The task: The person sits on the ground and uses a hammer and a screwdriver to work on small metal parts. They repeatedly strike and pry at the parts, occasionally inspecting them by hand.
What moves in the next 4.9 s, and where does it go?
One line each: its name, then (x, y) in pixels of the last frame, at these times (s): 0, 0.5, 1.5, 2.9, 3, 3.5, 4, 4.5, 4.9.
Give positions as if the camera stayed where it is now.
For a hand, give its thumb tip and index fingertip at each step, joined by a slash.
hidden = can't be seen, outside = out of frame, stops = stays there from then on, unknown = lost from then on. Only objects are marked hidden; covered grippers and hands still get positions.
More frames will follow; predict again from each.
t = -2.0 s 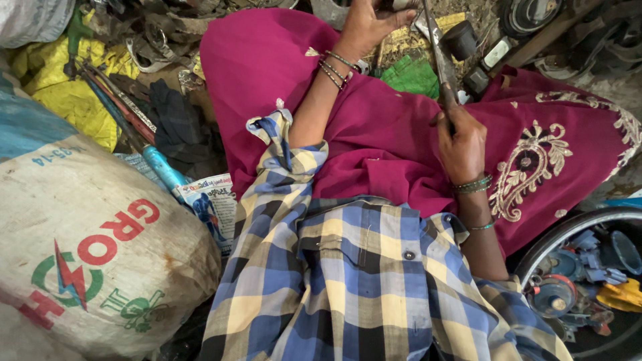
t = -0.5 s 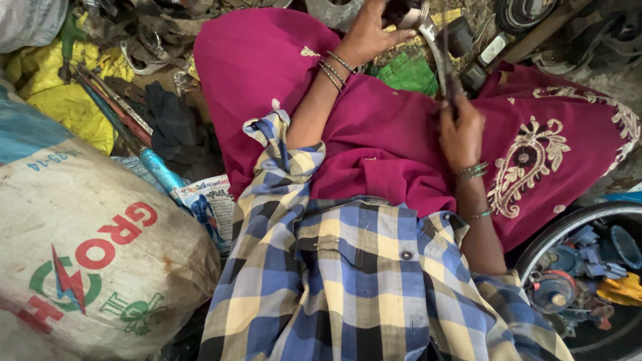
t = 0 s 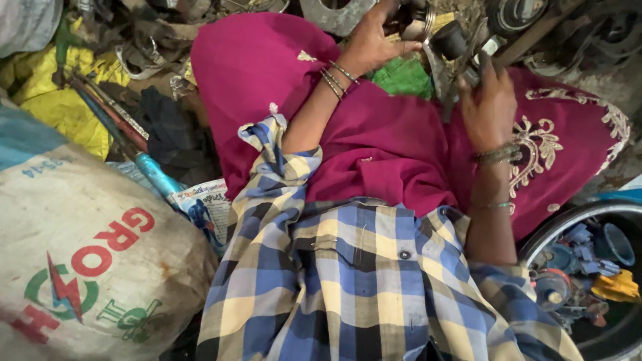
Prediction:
metal piston: (416, 23) (428, 52) (432, 69) (427, 74) (426, 74) (430, 61) (430, 54) (425, 61) (424, 66)
left hand: (423, 45)/outside (427, 76)/(428, 26) (413, 73)/(418, 49) (418, 75)/(420, 64) (416, 76)/(417, 65) (426, 72)/(423, 35) (427, 80)/(424, 26) (417, 87)/(425, 30) (419, 93)/(434, 41)
right hand: (463, 83)/(483, 52) (440, 64)/(438, 44) (430, 82)/(437, 54) (421, 88)/(429, 60) (419, 87)/(430, 58) (423, 74)/(440, 53) (444, 62)/(443, 52) (436, 69)/(444, 56) (443, 67)/(446, 55)

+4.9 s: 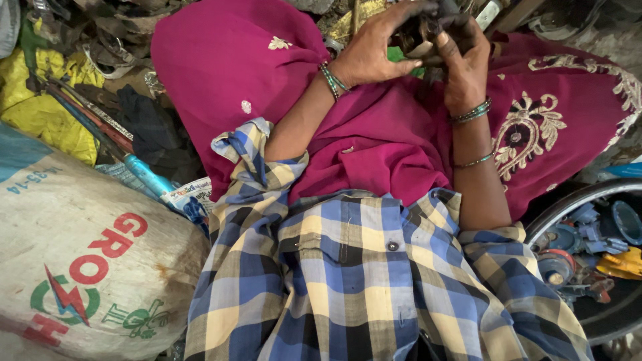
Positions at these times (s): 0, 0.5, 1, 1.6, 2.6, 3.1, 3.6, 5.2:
metal piston: (419, 35) (412, 26) (405, 33) (416, 37) (415, 25) (415, 24) (414, 13) outside
left hand: (416, 65)/(430, 5) (408, 43)/(415, 3) (394, 40)/(420, 5) (409, 55)/(421, 23) (397, 16)/outside (409, 18)/(416, 9) (421, 18)/outside outside
right hand: (440, 35)/(444, 19) (441, 30)/(441, 21) (426, 47)/(432, 39) (420, 60)/(434, 53) (433, 32)/(446, 23) (433, 27)/(441, 18) (447, 20)/(455, 13) unknown

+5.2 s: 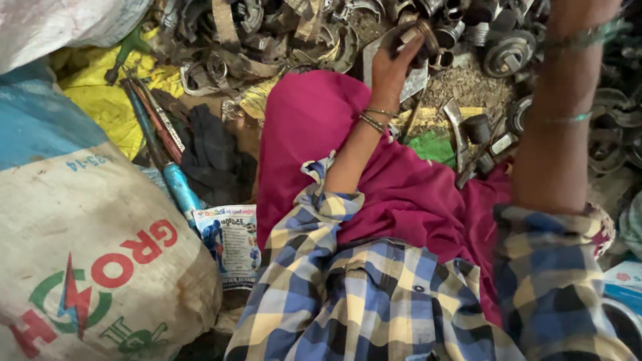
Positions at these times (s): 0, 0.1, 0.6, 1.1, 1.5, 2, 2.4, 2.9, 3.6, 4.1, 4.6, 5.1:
metal piston: (416, 39) (422, 43) (456, 127) (455, 139) (458, 145) (457, 149) (459, 144) (445, 145) (442, 141) (456, 139) (451, 138) (450, 143)
left hand: (418, 38)/(414, 25) (426, 43)/(422, 29) (460, 136)/(462, 107) (451, 156)/(466, 121) (454, 162)/(474, 130) (457, 156)/(472, 135) (447, 166)/(473, 135) (435, 166)/(452, 129) (429, 160)/(445, 128) (436, 162)/(459, 125) (446, 159)/(450, 112) (447, 161)/(452, 128)

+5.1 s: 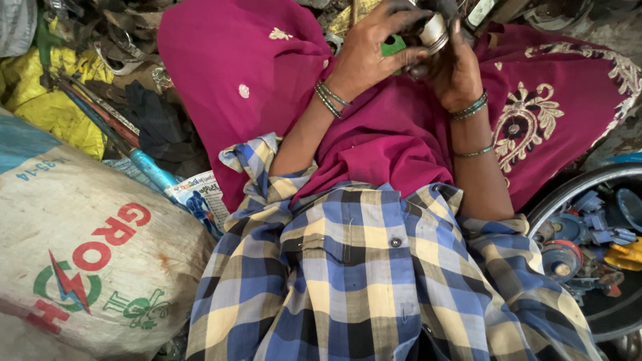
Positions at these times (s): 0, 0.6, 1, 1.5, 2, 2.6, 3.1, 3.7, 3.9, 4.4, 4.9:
metal piston: (431, 34) (432, 31) (423, 38) (413, 55) (418, 61) (441, 23) (442, 19) (435, 23) (432, 23) (462, 8) (464, 7)
left hand: (426, 57)/(423, 12) (424, 49)/(424, 8) (424, 54)/(428, 9) (425, 56)/(427, 18) (413, 46)/(398, 21) (406, 22)/(402, 17) (411, 22)/(402, 20) (393, 8)/outside (382, 4)/(391, 1) (356, 0)/(363, 0) outside/(362, 4)
right hand: (462, 23)/(430, 16) (460, 23)/(433, 18) (451, 25)/(424, 19) (434, 37)/(419, 26) (440, 45)/(427, 29) (475, 9)/(433, 20) (474, 5)/(433, 15) (471, 11)/(424, 20) (458, 22)/(427, 19) (465, 19)/outside (458, 27)/outside

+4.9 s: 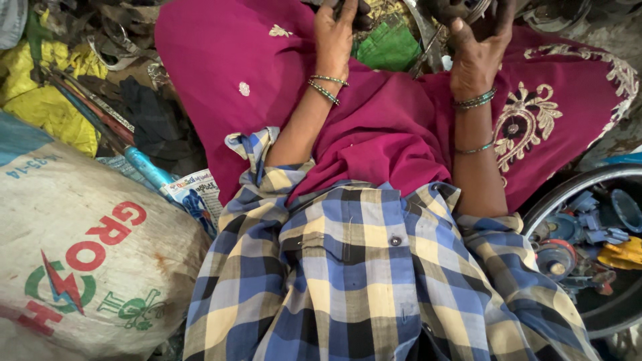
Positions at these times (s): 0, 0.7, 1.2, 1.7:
metal piston: (461, 8) (463, 20) (485, 21) hidden
left hand: outside/(361, 3) outside outside outside
right hand: (456, 28)/outside (478, 11)/outside (519, 13)/outside outside

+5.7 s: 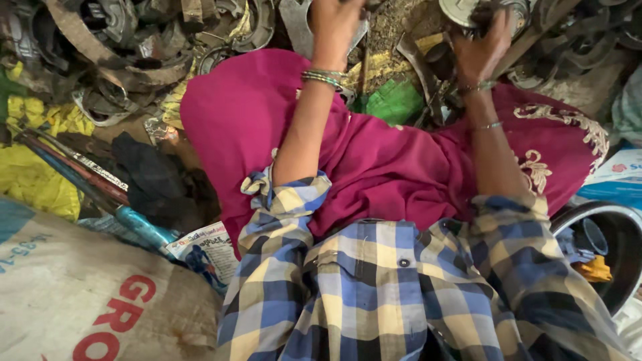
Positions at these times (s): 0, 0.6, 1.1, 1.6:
round metal disc part: (464, 8) (419, 54) (426, 48) (414, 51)
left hand: outside (412, 33)/(406, 37) (407, 49)/(388, 23) (412, 54)/(394, 17)
right hand: (456, 20)/(482, 4) (421, 72)/(442, 45) (445, 66)/(432, 57) (448, 64)/(427, 57)

